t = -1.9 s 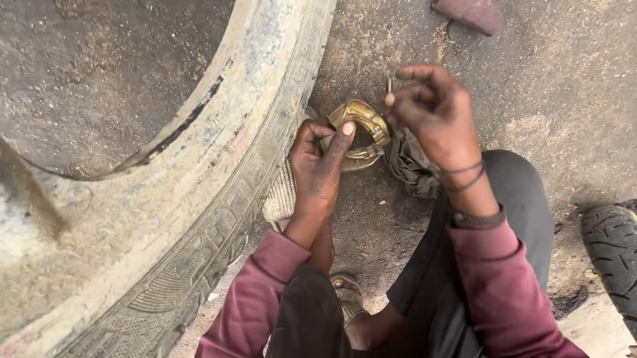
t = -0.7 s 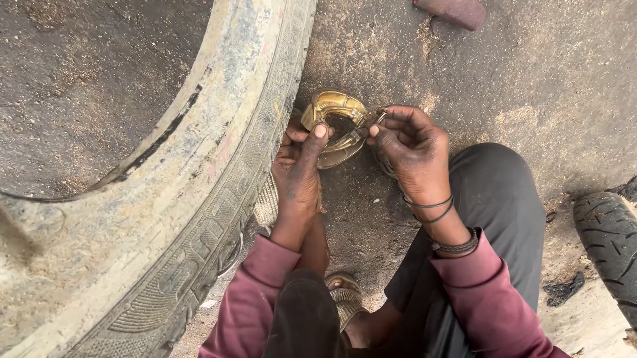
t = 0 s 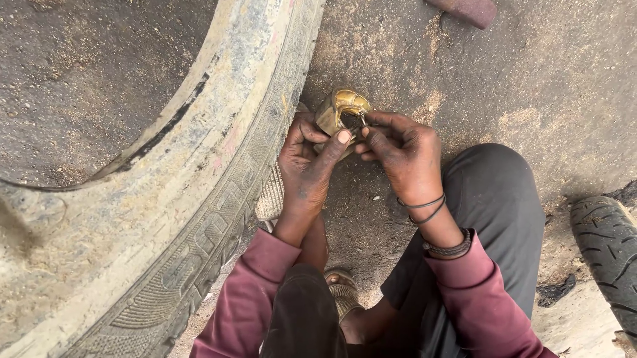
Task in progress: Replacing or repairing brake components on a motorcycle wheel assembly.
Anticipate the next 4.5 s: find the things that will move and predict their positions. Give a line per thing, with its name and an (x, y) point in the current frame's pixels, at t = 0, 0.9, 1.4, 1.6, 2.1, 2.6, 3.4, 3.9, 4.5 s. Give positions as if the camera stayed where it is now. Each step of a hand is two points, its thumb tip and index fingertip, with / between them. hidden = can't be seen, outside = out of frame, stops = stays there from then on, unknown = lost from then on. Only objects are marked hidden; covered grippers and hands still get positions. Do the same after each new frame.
brass-colored brake shoe pair: (343, 121) (341, 168) (348, 174) (350, 174) (358, 153) (356, 151) (365, 156) (359, 160) (379, 168)
left hand: (341, 136)/(325, 141) (335, 149)/(322, 158) (359, 161)/(338, 168) (360, 162)/(336, 170) (370, 157)/(344, 161) (369, 154)/(344, 157) (378, 163)/(350, 162) (374, 162)/(351, 167) (356, 152)/(368, 128)
right hand: (369, 131)/(368, 115) (384, 196)/(349, 184) (381, 205)/(355, 196) (371, 207)/(355, 196) (361, 191)/(350, 180) (366, 185)/(355, 178) (362, 193)/(361, 180) (363, 191)/(378, 148) (373, 192)/(372, 145)

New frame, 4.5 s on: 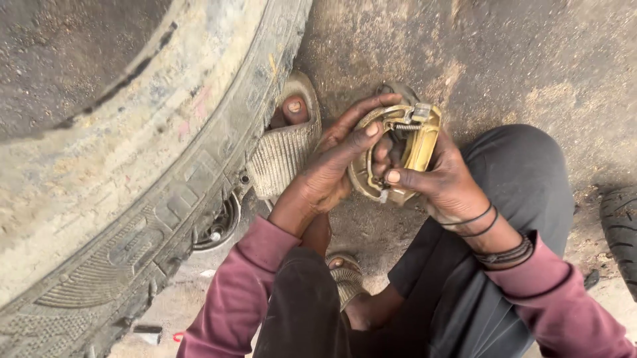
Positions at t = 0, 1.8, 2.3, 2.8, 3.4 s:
brass-colored brake shoe pair: (396, 152) hidden hidden hidden outside

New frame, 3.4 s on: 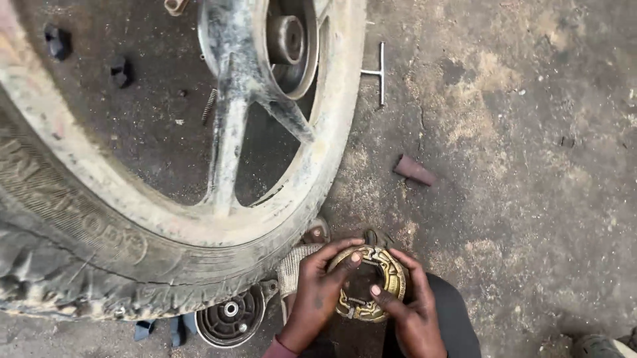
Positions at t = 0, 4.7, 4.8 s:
brass-colored brake shoe pair: (366, 283) (380, 66) (380, 66)
left hand: (362, 261)/(366, 244) (385, 69)/(373, 61) (343, 73)/(339, 65)
right hand: (374, 290)/(391, 250) outside outside

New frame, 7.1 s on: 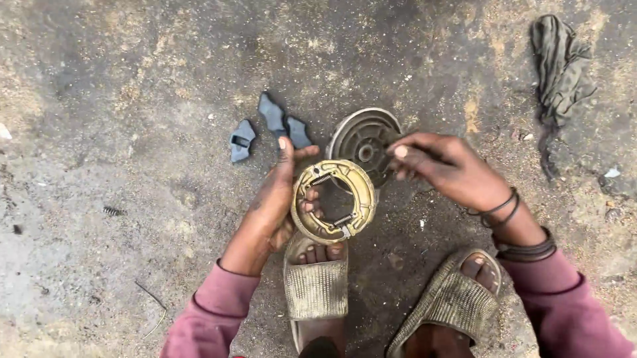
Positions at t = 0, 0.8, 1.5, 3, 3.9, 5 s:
brass-colored brake shoe pair: (333, 201) (376, 188) (380, 195) (407, 316) (381, 323) hidden
left hand: (281, 144)/(316, 156) (366, 162)/(374, 148) (365, 174)/(374, 153) (400, 321)/(385, 292) (367, 316)/(363, 298) unknown
right hand: (400, 158)/(391, 152) (384, 169)/(383, 165) (397, 169)/(390, 164) (441, 281)/(421, 305) (395, 301)/(378, 283) unknown

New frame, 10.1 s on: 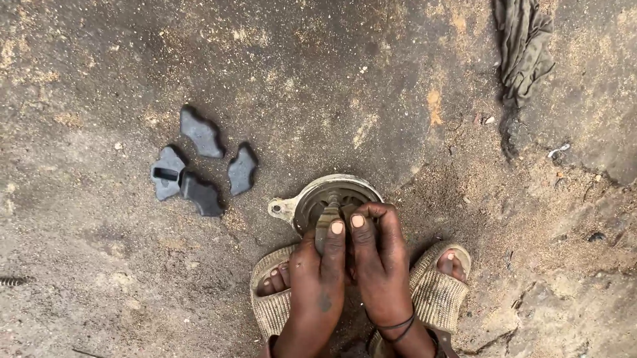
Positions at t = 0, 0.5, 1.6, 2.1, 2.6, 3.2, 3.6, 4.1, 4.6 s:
brass-colored brake shoe pair: (343, 237) (339, 253) (332, 234) (340, 230) (317, 263) (361, 293) (350, 282) (348, 255) (279, 325)
left hand: (336, 227)/(351, 236) (333, 270)/(321, 250) unknown
right hand: (356, 219)/(353, 218) (352, 251)/(360, 235) (351, 238)/(349, 238) (336, 225)/(353, 230) (350, 221)/(341, 230) (397, 212)/(352, 239) (383, 212)/(349, 235) (401, 228)/(360, 207) (301, 315)/(288, 269)

